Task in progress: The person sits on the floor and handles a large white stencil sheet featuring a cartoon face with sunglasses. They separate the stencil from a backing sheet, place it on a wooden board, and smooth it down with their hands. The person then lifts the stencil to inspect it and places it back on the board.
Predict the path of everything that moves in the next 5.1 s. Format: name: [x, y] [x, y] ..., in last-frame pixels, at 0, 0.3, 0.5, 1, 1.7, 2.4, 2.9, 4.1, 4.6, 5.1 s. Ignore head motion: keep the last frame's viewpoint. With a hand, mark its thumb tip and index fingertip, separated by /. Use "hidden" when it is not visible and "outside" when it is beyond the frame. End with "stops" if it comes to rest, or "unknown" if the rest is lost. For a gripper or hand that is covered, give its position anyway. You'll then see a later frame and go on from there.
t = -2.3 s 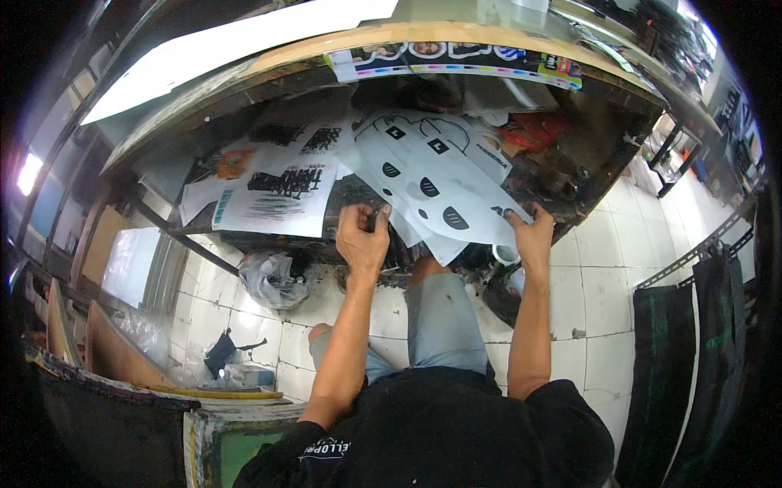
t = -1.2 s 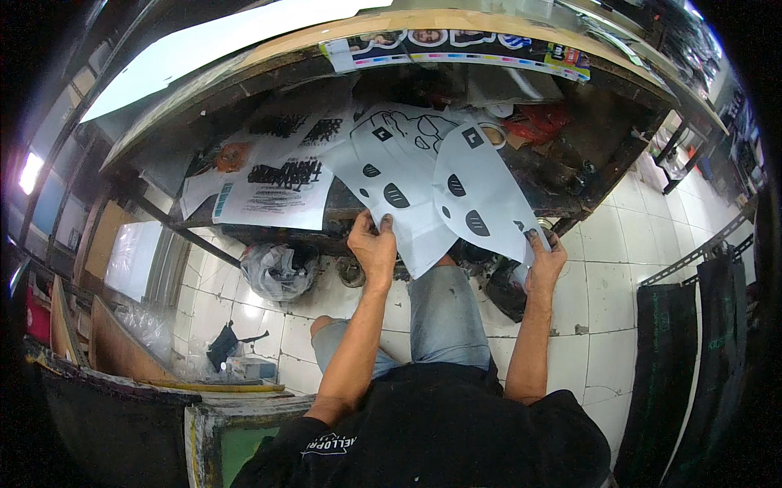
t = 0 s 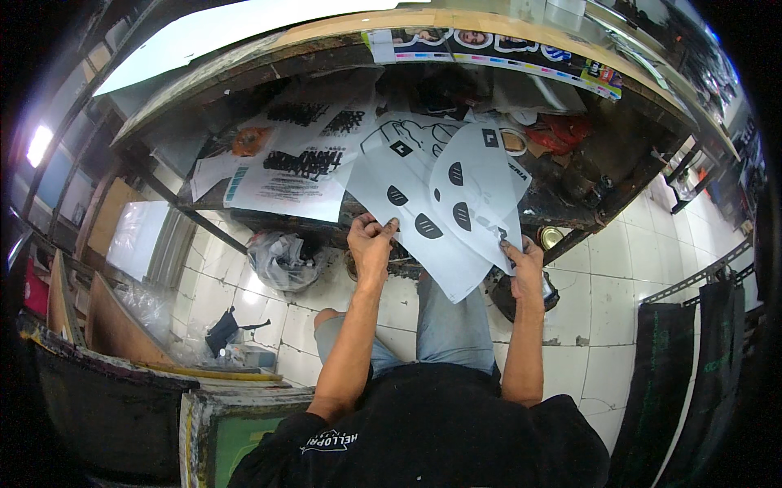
half-round translucent film with sunglasses print: [477, 195] [482, 198] [482, 200] [480, 205] [484, 206] [487, 206] [489, 205] [484, 209] [473, 202] [459, 181]
rectangular translucent film with sunglasses print: [422, 213] [426, 218] [428, 221] [422, 217] [422, 212] [422, 208] [419, 205] [411, 202] [400, 202] [331, 219]
left hand: [395, 221]/[378, 215] [411, 224]/[402, 215] [409, 224]/[404, 218] [404, 220]/[398, 211] [394, 216]/[396, 211] [391, 213]/[393, 210] [388, 214]/[391, 211] [388, 210]/[379, 203] [375, 204]/[351, 187] [305, 218]/[276, 195]
right hand: [502, 245]/[505, 238] [511, 245]/[512, 239] [513, 248]/[514, 240] [524, 245]/[528, 237] [536, 242]/[538, 233] [539, 241]/[542, 231] [541, 239]/[545, 228] [538, 240]/[542, 230] [530, 233]/[533, 223] [515, 204]/[519, 194]

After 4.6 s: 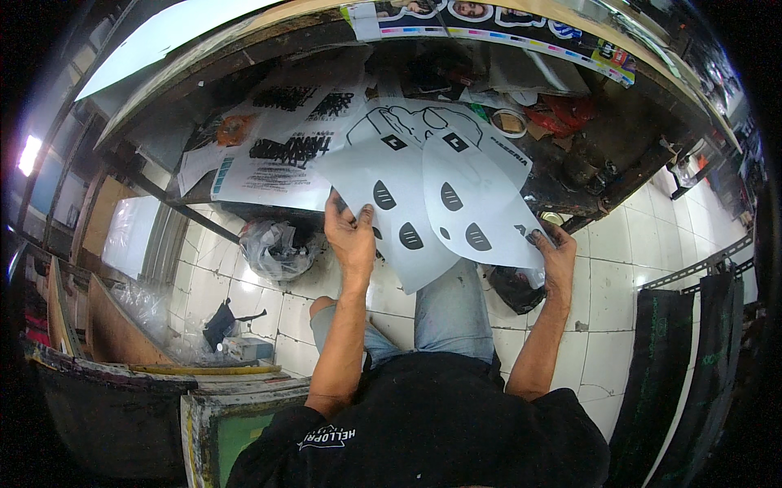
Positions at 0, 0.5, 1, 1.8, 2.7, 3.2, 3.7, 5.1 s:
half-round translucent film with sunglasses print: [474, 201] [458, 180] [446, 176] [446, 179] [446, 179] [446, 179] [447, 180] [470, 275]
rectangular translucent film with sunglasses print: [393, 207] [322, 227] [324, 219] [357, 267] [439, 93] [526, 73] [513, 74] [513, 74]
white sheet with cartoon outline and PIZZERIA text: [436, 162] [436, 162] [436, 162] [436, 162] [436, 162] [436, 162] [436, 162] [463, 249]
left hand: [368, 208]/[342, 190] [293, 228]/[262, 205] [294, 247]/[268, 228] [305, 260]/[288, 254] [329, 327]/[321, 325] [336, 332]/[325, 328] [382, 245]/[385, 237] [396, 255]/[394, 241]
right hand: [535, 234]/[538, 222] [519, 205]/[524, 193] [457, 230]/[466, 197] [423, 276]/[426, 256] [522, 112]/[524, 101] [540, 74]/[560, 66] [520, 226]/[543, 224] [541, 279]/[548, 263]

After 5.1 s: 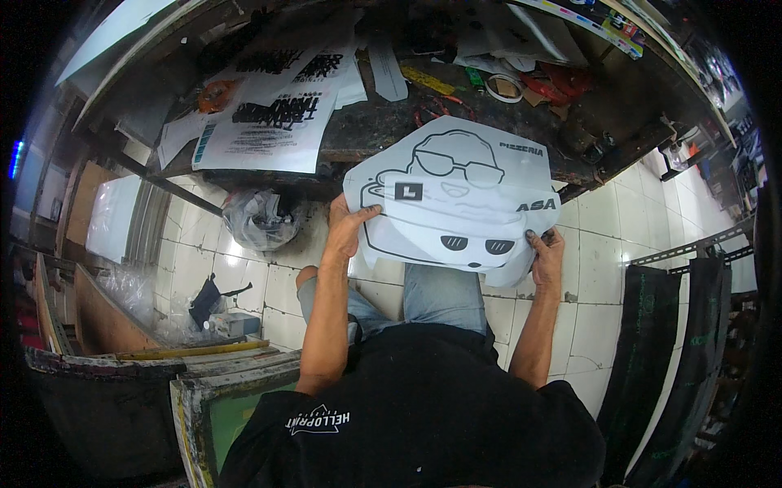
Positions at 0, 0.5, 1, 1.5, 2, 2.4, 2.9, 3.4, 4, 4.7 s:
half-round translucent film with sunglasses print: [457, 224] [444, 270] [442, 287] [435, 285] [429, 282] [429, 281] [433, 280] [464, 253] [472, 111] [477, 43]
white sheet with cartoon outline and PIZZERIA text: [450, 198] [434, 239] [436, 260] [432, 264] [431, 265] [431, 263] [431, 260] [426, 263] [419, 263] [418, 266]
left hand: [380, 205]/[376, 191] [368, 244]/[365, 233] [378, 265]/[373, 250] [375, 261]/[369, 250] [369, 260]/[365, 248] [366, 258]/[362, 247] [365, 260]/[360, 249] stops
right hand: [527, 234]/[534, 219] [510, 266]/[515, 240] [499, 263]/[505, 249] [492, 277]/[503, 251] [492, 276]/[502, 251] [490, 275]/[500, 251] [494, 275]/[499, 256] [529, 261]/[530, 249] [550, 165]/[555, 154] [493, 63]/[501, 61]

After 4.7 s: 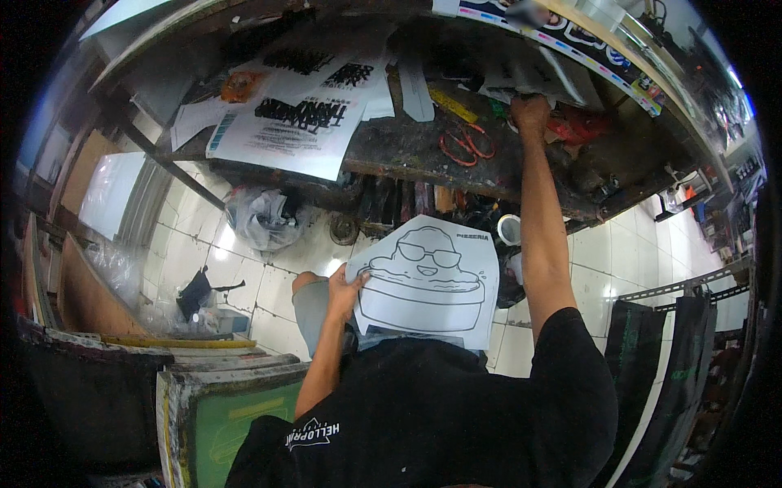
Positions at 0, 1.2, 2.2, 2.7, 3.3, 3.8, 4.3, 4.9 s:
half-round translucent film with sunglasses print: [507, 76] [487, 72] stops
rectangular translucent film with sunglasses print: [538, 71] [525, 221] [438, 287] [446, 283] [443, 278] [437, 265] [434, 259] [431, 256]
right hand: [518, 96]/[524, 95] [556, 309]/[549, 285] [516, 317]/[513, 310] [522, 300]/[521, 295] [517, 300]/[515, 293] [507, 300]/[506, 292] [505, 293]/[504, 285] [494, 294]/[502, 276]

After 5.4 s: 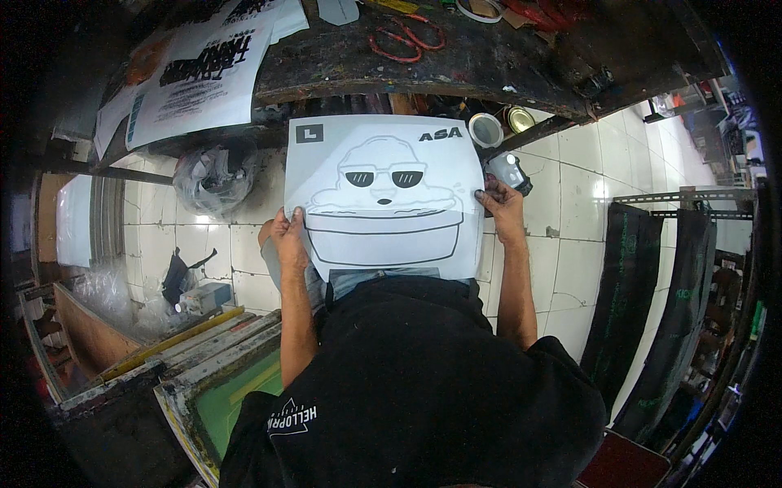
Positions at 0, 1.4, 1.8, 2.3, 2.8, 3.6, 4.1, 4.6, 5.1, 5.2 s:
rectangular translucent film with sunglasses print: [384, 168] [379, 162] [379, 162] [380, 161] [329, 188] hidden outside outside outside outside
white sheet with cartoon outline and PIZZERIA text: [384, 204] [380, 200] [381, 201] [383, 201] [349, 217] hidden outside outside outside outside
left hand: [300, 210]/[297, 200] [292, 210]/[291, 204] [298, 210]/[298, 206] [302, 209]/[300, 205] [261, 253]/[251, 243] unknown

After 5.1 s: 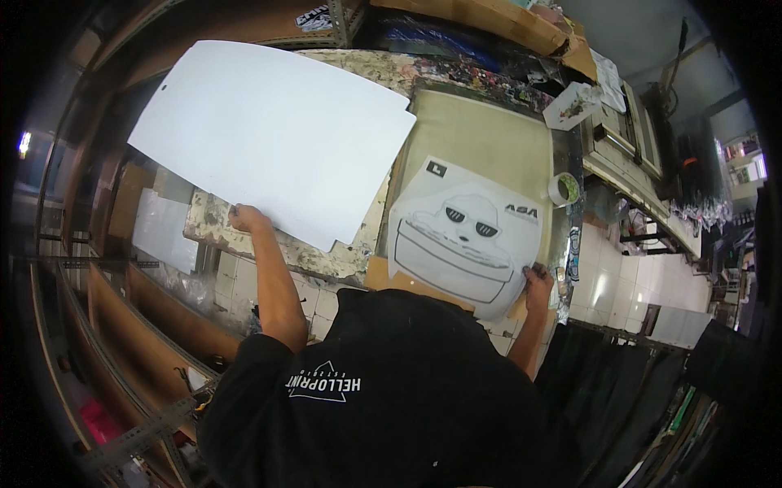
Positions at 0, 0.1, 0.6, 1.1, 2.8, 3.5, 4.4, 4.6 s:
rectangular translucent film with sunglasses print: [469, 215] [471, 207] [467, 199] [465, 199] stops
white sheet with cartoon outline and PIZZERIA text: [459, 245] [460, 236] [461, 228] [460, 232] [459, 238] stops
left hand: [239, 206]/[237, 205] [236, 206]/[234, 208] [397, 235]/[399, 214] [415, 251]/[417, 221] [414, 253]/[407, 218] stops
right hand: [526, 269]/[529, 264] [526, 261]/[530, 256] [528, 247]/[530, 243] [529, 249]/[534, 244] [529, 253]/[534, 248] [529, 255]/[533, 250] stops

